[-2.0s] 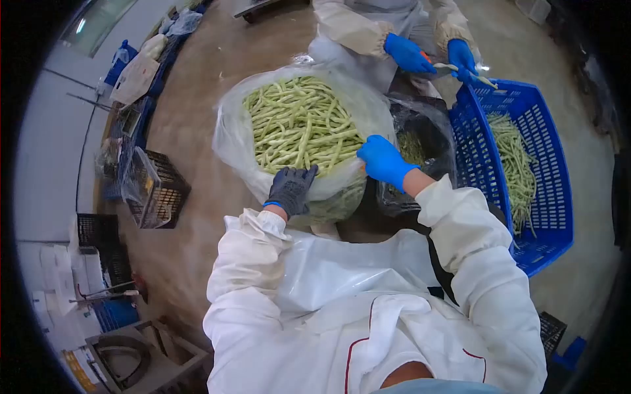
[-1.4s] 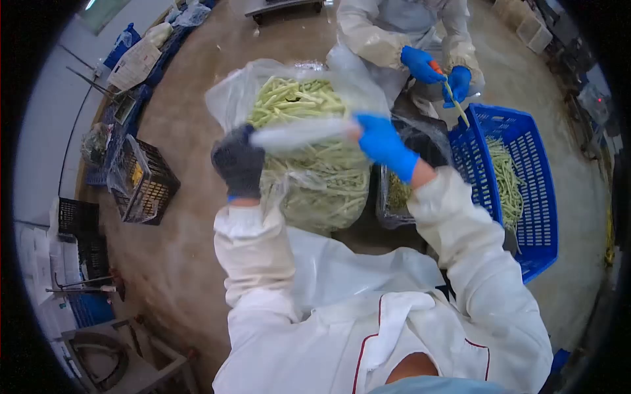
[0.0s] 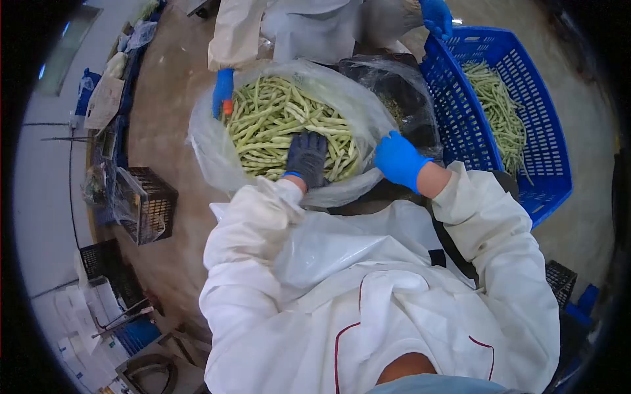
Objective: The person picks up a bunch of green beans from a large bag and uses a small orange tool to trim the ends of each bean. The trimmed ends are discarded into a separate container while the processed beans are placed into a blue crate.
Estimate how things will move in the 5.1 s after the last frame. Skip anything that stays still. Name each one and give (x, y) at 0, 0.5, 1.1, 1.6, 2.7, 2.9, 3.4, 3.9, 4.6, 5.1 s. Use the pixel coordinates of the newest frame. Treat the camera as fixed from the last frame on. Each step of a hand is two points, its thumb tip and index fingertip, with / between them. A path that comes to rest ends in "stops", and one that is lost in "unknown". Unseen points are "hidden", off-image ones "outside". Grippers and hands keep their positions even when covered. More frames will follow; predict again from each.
large clear plastic bag of green beans: (291, 133) (294, 121) (275, 120) (265, 123) (268, 124) (268, 119) (278, 123) (280, 122) (272, 124) (263, 137)
small orange trimming tool: (383, 153) (387, 129) (305, 75) (304, 40) (294, 35) (316, 42) (369, 67) (392, 120) (336, 118) (304, 127)
left hand: (321, 157)/(322, 138) (321, 150)/(318, 121) (305, 131)/(294, 114) (221, 144)/(191, 141) (217, 138)/(211, 138) (220, 121)/(217, 121) (326, 111)/(321, 87) (270, 128)/(267, 118) (261, 154)/(235, 131) (246, 172)/(240, 158)
right hand: (385, 169)/(386, 164) (390, 126)/(396, 123) (307, 67)/(309, 52) (298, 37)/(295, 42) (281, 26)/(278, 32) (307, 44)/(315, 39) (364, 68)/(365, 69) (394, 120)/(394, 104) (332, 115)/(337, 115) (301, 124)/(300, 122)

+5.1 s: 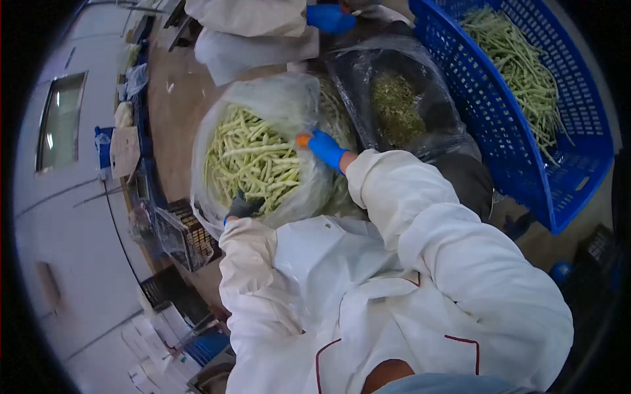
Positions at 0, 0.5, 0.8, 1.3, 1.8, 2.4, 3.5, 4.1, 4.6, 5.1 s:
large clear plastic bag of green beans: (271, 156) (264, 159) (264, 153) (262, 146) (267, 154) (264, 162) stops
bunch of green beans: hidden hidden hidden hidden (228, 166) (167, 195) (231, 157) (229, 150) (268, 137) (311, 114)
small orange trimming tool: (304, 140) (344, 121) (345, 101) (353, 119) (360, 135) (359, 100) (258, 202) (277, 154) (356, 23) (359, 97)
left hand: (261, 199)/(254, 185) (272, 183)/(256, 145) (287, 165)/(280, 129) (291, 142)/(277, 118) (244, 173)/(229, 153) (179, 186)/(165, 185) (215, 153)/(219, 136) (239, 137)/(234, 123) (271, 120)/(268, 101) (344, 115)/(323, 93)
right hand: (298, 139)/(299, 135) (339, 119)/(338, 108) (340, 100)/(340, 89) (332, 79)/(336, 70) (355, 136)/(361, 114) (359, 102)/(349, 79) (246, 213)/(234, 141) (265, 158)/(265, 129) (341, 18)/(339, 23) (349, 96)/(339, 88)

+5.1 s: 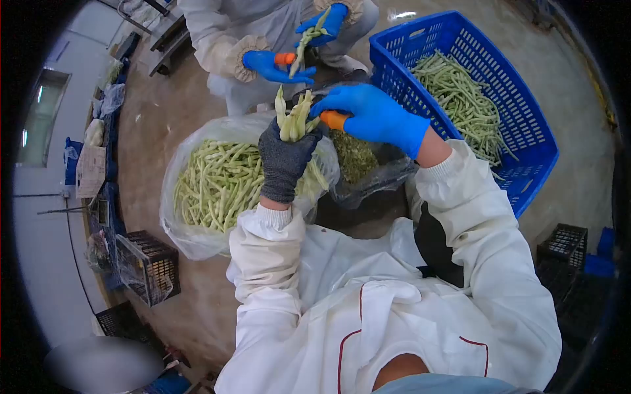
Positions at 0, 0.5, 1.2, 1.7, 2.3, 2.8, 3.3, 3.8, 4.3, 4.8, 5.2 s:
bunch of green beans: (296, 133) (289, 141) (243, 155) (270, 154) (249, 154) (302, 146) (295, 152) (298, 158) (280, 155) (310, 153) (307, 141)
small orange trimming tool: (333, 119) (329, 112) (327, 128) (329, 115) (368, 94) (327, 136) (340, 126) (354, 109) (407, 58) (342, 123) (336, 135)
single green bean: hidden hidden (262, 129) (296, 150) (331, 72) hidden hidden hidden hidden hidden hidden
single green bean: hidden hidden hidden hidden hidden hidden (317, 132) (324, 134) (345, 101) (331, 140) (297, 132)
left hand: (320, 134)/(306, 118) (301, 126)/(289, 115) (231, 136)/(227, 126) (276, 143)/(276, 130) (234, 135)/(238, 124) (322, 140)/(310, 122) (304, 138)/(305, 126) (303, 141)/(307, 126) (270, 134)/(277, 127) (327, 150)/(326, 134) (327, 142)/(310, 127)
right hand: (327, 118)/(320, 113) (322, 117)/(319, 118) (328, 130)/(312, 119) (330, 115)/(323, 109) (360, 92)/(347, 87) (323, 131)/(317, 125) (343, 123)/(321, 112) (347, 104)/(332, 94) (398, 48)/(392, 36) (334, 119)/(320, 114) (337, 126)/(328, 119)

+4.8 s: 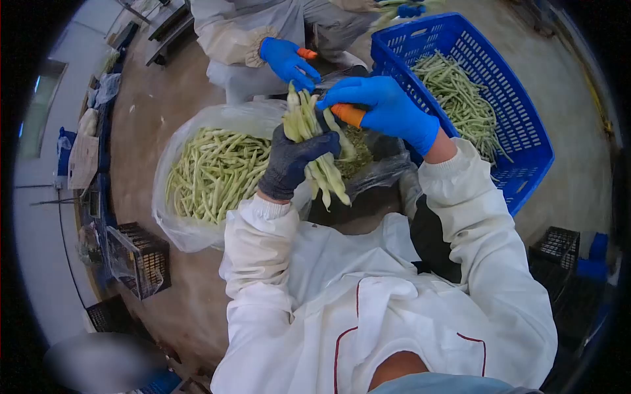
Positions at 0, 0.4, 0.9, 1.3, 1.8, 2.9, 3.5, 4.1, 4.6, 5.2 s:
bunch of green beans: (313, 143) (309, 132) (231, 145) (238, 148) (294, 131) (192, 174) (274, 143) (305, 158) (301, 162) (300, 164)
small orange trimming tool: (347, 113) (339, 126) (358, 114) (328, 128) (325, 130) hidden (358, 88) (342, 114) (344, 121) (335, 130)
single green bean: (335, 130) (300, 121) (263, 114) (267, 117) hidden hidden hidden hidden hidden hidden
single green bean: hidden hidden hidden hidden hidden (225, 116) (348, 53) hidden hidden hidden
left hand: (330, 141)/(329, 124) (329, 133)/(312, 118) (207, 131)/(212, 118) (210, 131)/(214, 119) (314, 133)/(294, 113) (171, 163)/(172, 144) (276, 123)/(277, 103) (317, 146)/(325, 133) (317, 161)/(323, 149) (306, 167)/(322, 150)
right hand: (339, 110)/(326, 103) (341, 118)/(332, 110) (363, 114)/(362, 111) (321, 127)/(306, 109) (321, 130)/(311, 121) (383, 127)/(381, 126) (352, 85)/(344, 77) (338, 115)/(324, 106) (335, 128)/(330, 120) (324, 133)/(318, 136)

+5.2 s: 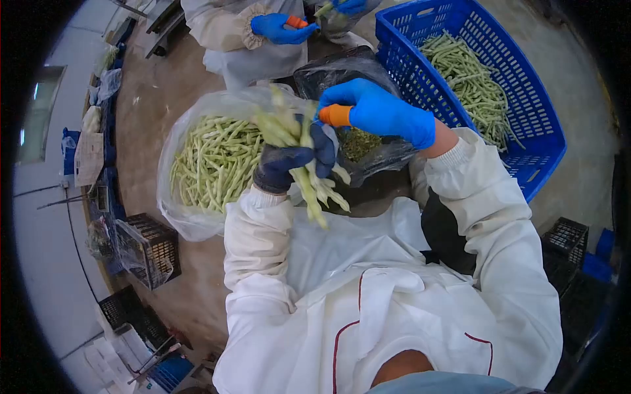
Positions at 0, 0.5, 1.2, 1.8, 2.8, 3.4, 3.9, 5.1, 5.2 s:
bunch of green beans: (299, 153) (286, 138) (228, 132) (271, 114) (304, 135) (314, 131) (290, 127) (277, 131) (281, 133)
small orange trimming tool: (335, 115) (346, 123) (367, 100) (333, 169) (372, 54) (349, 79) (355, 106) (367, 91) (347, 96)
single green bean: hidden hidden hidden hidden (338, 89) (337, 112) (339, 111) (298, 116) (304, 118)
left hand: (304, 157)/(322, 136) (290, 125)/(293, 93) (204, 120)/(200, 101) (290, 106)/(279, 96) (317, 125)/(319, 108) (329, 121)/(328, 111) (296, 114)/(298, 100) (255, 104)/(271, 94) (262, 100)/(280, 94)
right hand: (324, 118)/(318, 122) (345, 126)/(335, 126) (367, 100)/(358, 87) (332, 161)/(333, 156) (363, 56)/(352, 53) (340, 79)/(331, 81) (352, 107)/(346, 102) (369, 94)/(357, 77) (347, 95)/(331, 81)

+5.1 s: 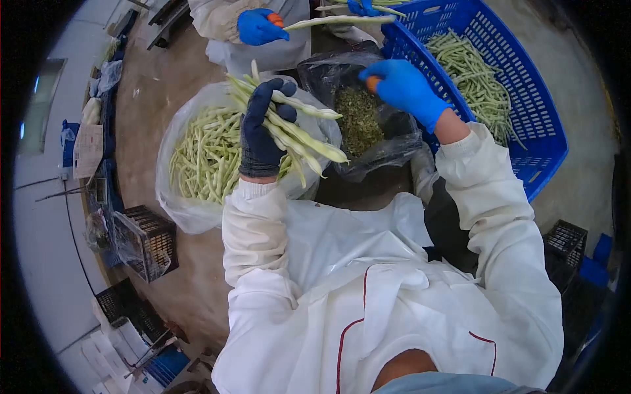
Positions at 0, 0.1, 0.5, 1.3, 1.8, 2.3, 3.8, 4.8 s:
bunch of green beans: (282, 121) (286, 123) (311, 126) (297, 116) (315, 108) (307, 110) (303, 127) (301, 122)
small orange trimming tool: (374, 84) (353, 88) (335, 111) (360, 94) (348, 94) (355, 73) (363, 71) (329, 122)
single green bean: (304, 106) (310, 109) (337, 123) (336, 53) hidden hidden hidden hidden
left hand: (261, 92)/(276, 84) (268, 89)/(286, 83) (309, 94)/(316, 97) (300, 91)/(302, 84) (339, 111)/(324, 102) (335, 105)/(317, 85) (314, 111)/(313, 97) (305, 100)/(305, 88)
right hand: (376, 87)/(364, 70) (354, 87)/(338, 73) (331, 108)/(332, 102) (354, 98)/(345, 86) (346, 93)/(337, 82) (341, 81)/(332, 78) (363, 69)/(358, 62) (329, 122)/(321, 116)

